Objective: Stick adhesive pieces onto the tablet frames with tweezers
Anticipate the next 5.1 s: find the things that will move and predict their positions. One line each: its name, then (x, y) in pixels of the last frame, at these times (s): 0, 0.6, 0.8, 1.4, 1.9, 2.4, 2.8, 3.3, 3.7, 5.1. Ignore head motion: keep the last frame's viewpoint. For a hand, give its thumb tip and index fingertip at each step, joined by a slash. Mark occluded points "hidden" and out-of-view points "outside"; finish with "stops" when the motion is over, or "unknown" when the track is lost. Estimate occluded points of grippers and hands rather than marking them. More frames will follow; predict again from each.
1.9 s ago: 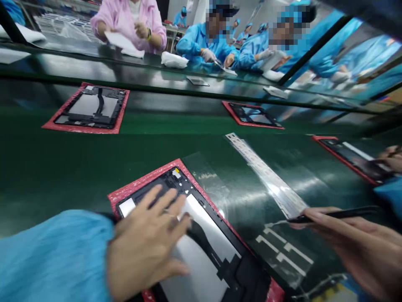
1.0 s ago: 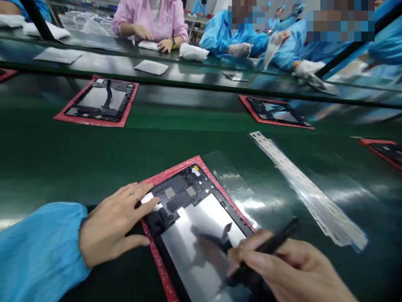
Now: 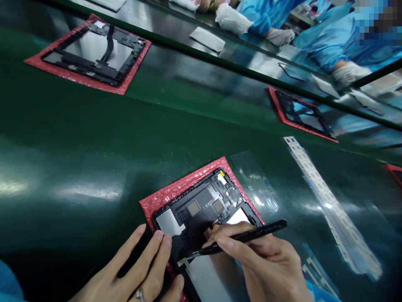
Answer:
black tweezers: (242, 237) (242, 235) (242, 236) (242, 236) (243, 236) (243, 239) (261, 239) (250, 248) (250, 248) hidden
left hand: (162, 287)/(183, 272) (163, 290)/(185, 273) (163, 289)/(185, 272) (161, 296)/(174, 267) (162, 279)/(181, 262) (167, 284)/(183, 260) (175, 285)/(191, 259) (171, 284)/(185, 256) (173, 286)/(185, 257) unknown
right hand: (220, 237)/(221, 238) (219, 236)/(222, 239) (219, 235)/(218, 236) (220, 236)/(220, 237) (219, 234)/(220, 235) (219, 236)/(220, 237) (236, 239)/(238, 241) (225, 251)/(226, 253) (224, 249)/(224, 250) unknown

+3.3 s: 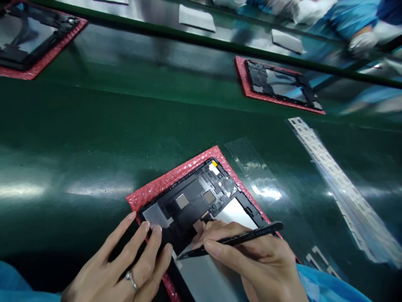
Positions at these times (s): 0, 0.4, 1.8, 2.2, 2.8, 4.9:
black tweezers: (232, 241) (233, 240) hidden (377, 114) (268, 83) outside
tablet frame on red bubble wrap: (206, 246) (206, 246) hidden hidden (145, 70) (66, 46)
tablet frame on red bubble wrap: (280, 85) (280, 85) (280, 85) (280, 85) (251, 66) (224, 217)

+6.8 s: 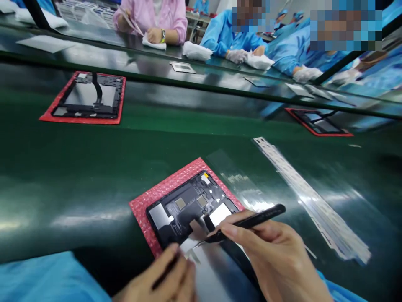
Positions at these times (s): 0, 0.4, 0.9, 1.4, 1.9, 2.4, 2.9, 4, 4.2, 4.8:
black tweezers: (242, 224) (214, 219) (216, 220) (217, 220) (219, 221) (216, 220) (219, 222) (206, 212) stops
tablet frame on red bubble wrap: (207, 237) (198, 238) stops
small white adhesive piece: (193, 255) (175, 246) (174, 243) (174, 244) (175, 245) (177, 247) (175, 246) (175, 248) stops
right hand: (222, 223)/(222, 229) (199, 221)/(196, 220) (199, 222)/(198, 218) (199, 222)/(197, 219) (201, 224)/(198, 223) (202, 223)/(200, 222) (199, 225)/(197, 219) (192, 216)/(192, 221) (190, 215)/(190, 220) (192, 220)/(193, 226)

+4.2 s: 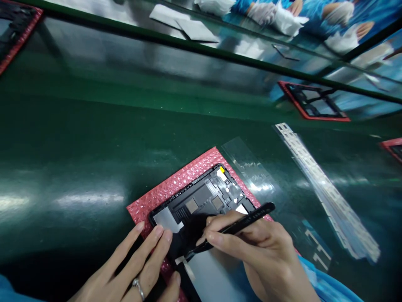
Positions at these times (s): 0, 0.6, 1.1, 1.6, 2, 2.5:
black tweezers: (232, 229) (230, 227) (230, 226) (230, 227) (231, 228) (276, 259)
left hand: (162, 281)/(182, 270) (162, 282)/(183, 269) (159, 280)/(178, 264) (166, 290)/(178, 262) (163, 279)/(182, 259) outside/(186, 258)
right hand: (208, 231)/(210, 240) (209, 235)/(212, 246) (207, 231)/(208, 240) (207, 230)/(210, 242) (207, 229)/(208, 239) (241, 259)/(240, 259)

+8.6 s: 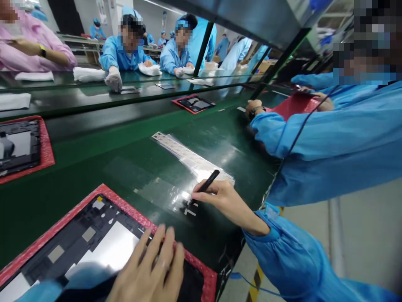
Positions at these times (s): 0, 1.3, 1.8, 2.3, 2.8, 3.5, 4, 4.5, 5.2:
black tweezers: (204, 187) (200, 176) (171, 222) outside outside (64, 292) (68, 289) (70, 288) (76, 284)
tablet frame on red bubble wrap: hidden (107, 255) (117, 301) (113, 295) outside stops
small white adhesive piece: (187, 204) (184, 196) (157, 258) outside outside outside outside outside outside
right hand: (192, 193)/(193, 197) (192, 173)/(194, 179) unknown

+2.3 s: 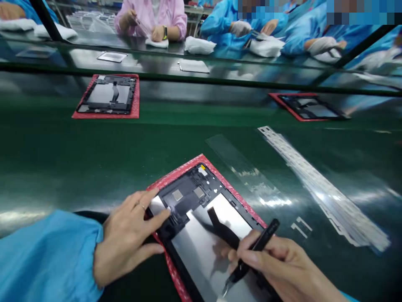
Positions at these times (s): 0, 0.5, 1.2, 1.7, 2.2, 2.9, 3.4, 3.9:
black tweezers: (250, 256) (205, 214) (205, 209) (207, 209) stops
small white adhesive piece: (221, 299) (174, 245) (175, 242) (176, 244) (177, 244) (181, 245) (182, 247) (184, 250)
left hand: (158, 235)/(170, 210) (156, 283)/(171, 255) (159, 267)/(175, 252) (159, 271)/(175, 250) (161, 271)/(177, 247) (164, 276)/(177, 244) (165, 276)/(177, 246) (172, 279)/(178, 240)
right hand: (240, 246)/(240, 260) (194, 213)/(191, 220) (191, 212)/(189, 215) (193, 214)/(192, 218) stops

